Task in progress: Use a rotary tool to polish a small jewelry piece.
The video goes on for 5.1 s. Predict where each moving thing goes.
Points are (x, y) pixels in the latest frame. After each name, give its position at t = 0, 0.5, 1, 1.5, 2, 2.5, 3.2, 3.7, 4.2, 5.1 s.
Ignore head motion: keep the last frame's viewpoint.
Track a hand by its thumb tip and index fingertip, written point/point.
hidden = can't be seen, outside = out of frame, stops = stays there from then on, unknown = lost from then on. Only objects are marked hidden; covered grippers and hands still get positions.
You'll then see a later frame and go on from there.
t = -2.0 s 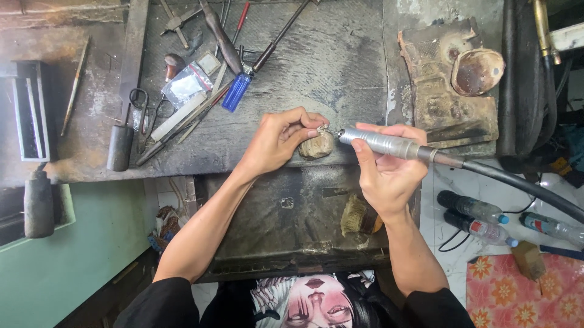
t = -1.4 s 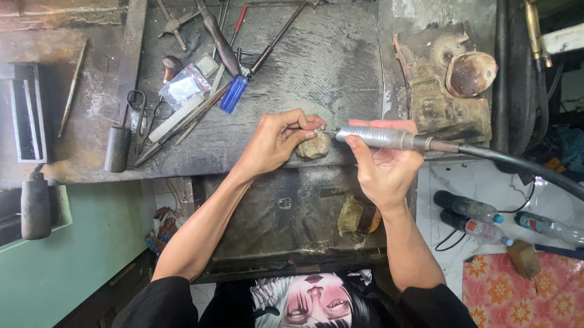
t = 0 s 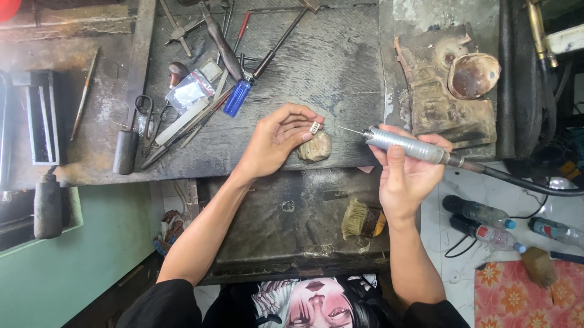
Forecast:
silver rotary tool handpiece: (406, 146) (406, 145) (406, 143) (406, 142) (406, 141) (406, 141) (391, 148) (382, 161) stops
left hand: (312, 133)/(315, 112) (314, 137)/(313, 110) (315, 138)/(313, 112) (315, 137)/(314, 107) (310, 131)/(317, 112) (305, 125)/(313, 108) (313, 134)/(317, 109) (312, 134)/(319, 127) (313, 135)/(318, 130) (315, 136)/(317, 134)
right hand: (398, 143)/(424, 138) (398, 143)/(424, 137) (398, 141)/(423, 135) (398, 140)/(424, 134) (400, 140)/(424, 133) (400, 140)/(424, 132) (381, 147)/(407, 138) (368, 154)/(404, 152) (362, 149)/(406, 148) (362, 148)/(403, 148)

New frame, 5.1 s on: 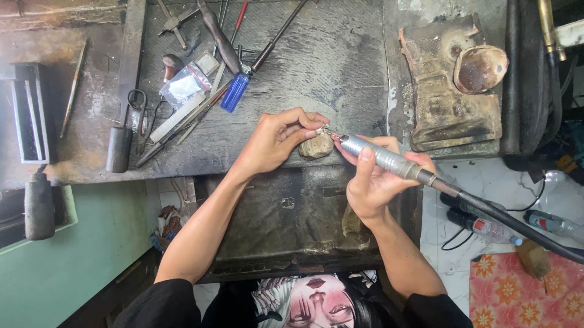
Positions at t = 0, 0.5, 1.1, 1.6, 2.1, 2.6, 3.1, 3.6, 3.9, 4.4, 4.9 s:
silver rotary tool handpiece: (383, 158) (383, 154) (380, 151) (380, 147) (378, 149) (376, 149) (403, 151) (393, 150) (383, 156) (381, 156) (376, 156)
right hand: (364, 146)/(406, 146) (354, 140)/(390, 140) (352, 140)/(366, 133) (351, 137)/(359, 128) (343, 139)/(353, 131) (344, 140)/(355, 132) (379, 149)/(402, 134) (384, 146)/(405, 139) (366, 149)/(388, 147) (363, 149)/(386, 148) (350, 147)/(372, 145)

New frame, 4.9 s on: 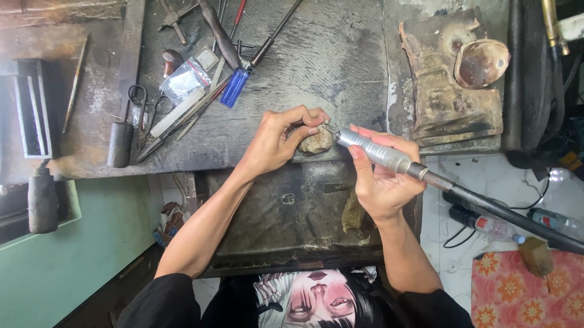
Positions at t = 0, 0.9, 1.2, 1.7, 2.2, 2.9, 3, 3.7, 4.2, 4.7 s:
silver rotary tool handpiece: (376, 151) (381, 150) (393, 155) (386, 154) (383, 153) (377, 154) (377, 154) (377, 153) (390, 159) (390, 158)
left hand: (316, 128)/(315, 128) (316, 127)/(317, 128) (315, 127)/(318, 125) (315, 128)/(318, 125) (316, 131)/(316, 129) (316, 129)/(315, 130) (317, 129)/(315, 130) (317, 129)/(315, 130) (316, 128)/(320, 123) (315, 126)/(322, 109)
right hand: (350, 142)/(373, 140) (360, 141)/(378, 136) (376, 146)/(396, 141) (367, 147)/(389, 146) (363, 144)/(385, 145) (350, 145)/(373, 143) (349, 145)/(372, 142) (348, 143)/(370, 137) (364, 149)/(383, 142) (365, 149)/(387, 147)

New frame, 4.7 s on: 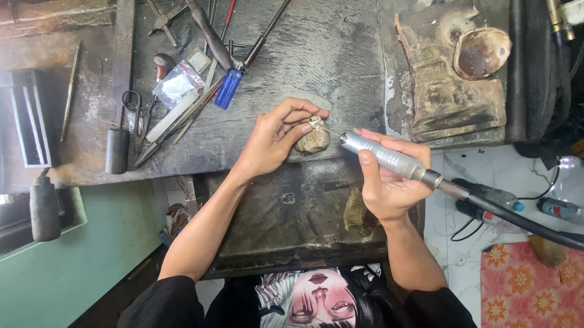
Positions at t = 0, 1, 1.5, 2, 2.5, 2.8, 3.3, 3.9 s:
silver rotary tool handpiece: (386, 156) (394, 156) (389, 157) (387, 159) (378, 170) (373, 176) (377, 172) (390, 153)
small silver ring: (316, 121) (280, 124) (280, 124) (280, 124) (280, 124) (280, 124) (280, 124) (291, 124)
flat white stick: (172, 116) (172, 116) (172, 116) (176, 108) (242, 129) (290, 171) (211, 115) (140, 107)
left hand: (310, 125)/(316, 108) (301, 182)/(302, 174) (291, 180)/(290, 166) (177, 116)/(171, 113) (243, 142)/(239, 132) (294, 170)/(300, 159) (212, 124)/(207, 114) (290, 127)/(298, 114)
right hand: (360, 148)/(383, 144) (371, 148)/(393, 145) (366, 149)/(389, 146) (363, 150)/(386, 147) (353, 167)/(373, 160) (347, 177)/(373, 171) (358, 171)/(383, 164) (374, 147)/(398, 144)

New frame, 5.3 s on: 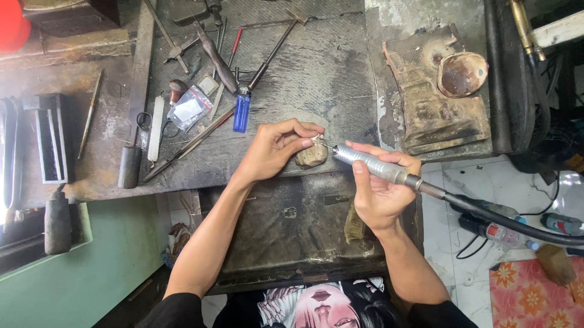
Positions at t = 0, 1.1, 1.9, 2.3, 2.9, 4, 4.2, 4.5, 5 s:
silver rotary tool handpiece: (373, 165) (367, 161) (370, 159) (370, 158) (391, 161) (387, 139) stops
small silver ring: (318, 138) (319, 141) (318, 141) (318, 141) (312, 139) (306, 130) stops
left hand: (311, 142)/(314, 138) (313, 145)/(310, 145) (312, 146)/(310, 146) (312, 146)/(311, 145) (308, 143)/(310, 133) (302, 135)/(305, 118) (301, 134)/(305, 118) (304, 137)/(306, 118) (310, 144)/(304, 113)
right hand: (354, 158)/(382, 159) (337, 157)/(358, 151) (338, 154)/(357, 148) (341, 154)/(357, 145) (372, 155)/(393, 150) (378, 138)/(394, 130) stops

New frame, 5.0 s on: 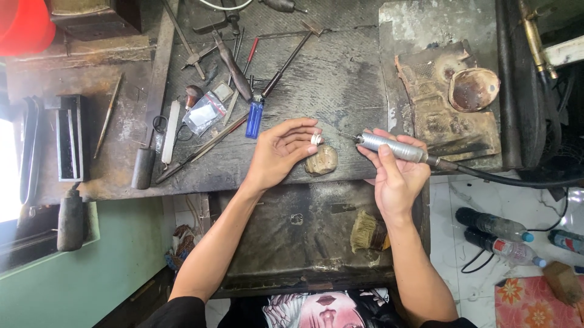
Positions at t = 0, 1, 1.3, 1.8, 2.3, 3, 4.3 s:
silver rotary tool handpiece: (393, 147) (393, 147) (394, 147) (397, 157) (397, 164) (391, 160) (384, 173)
small silver ring: (316, 139) (319, 145) (319, 145) (326, 148) stops
left hand: (320, 150)/(316, 120) (322, 155)/(316, 119) (322, 155)/(318, 123) (325, 153)/(329, 142) (322, 148)/(330, 143) (323, 150)/(329, 143) (321, 151)/(326, 146)
right hand: (385, 146)/(401, 139) (384, 147)/(401, 139) (385, 146)/(401, 139) (396, 151)/(421, 144) (398, 161)/(421, 151) (391, 160)/(412, 146) (367, 164)/(404, 161)

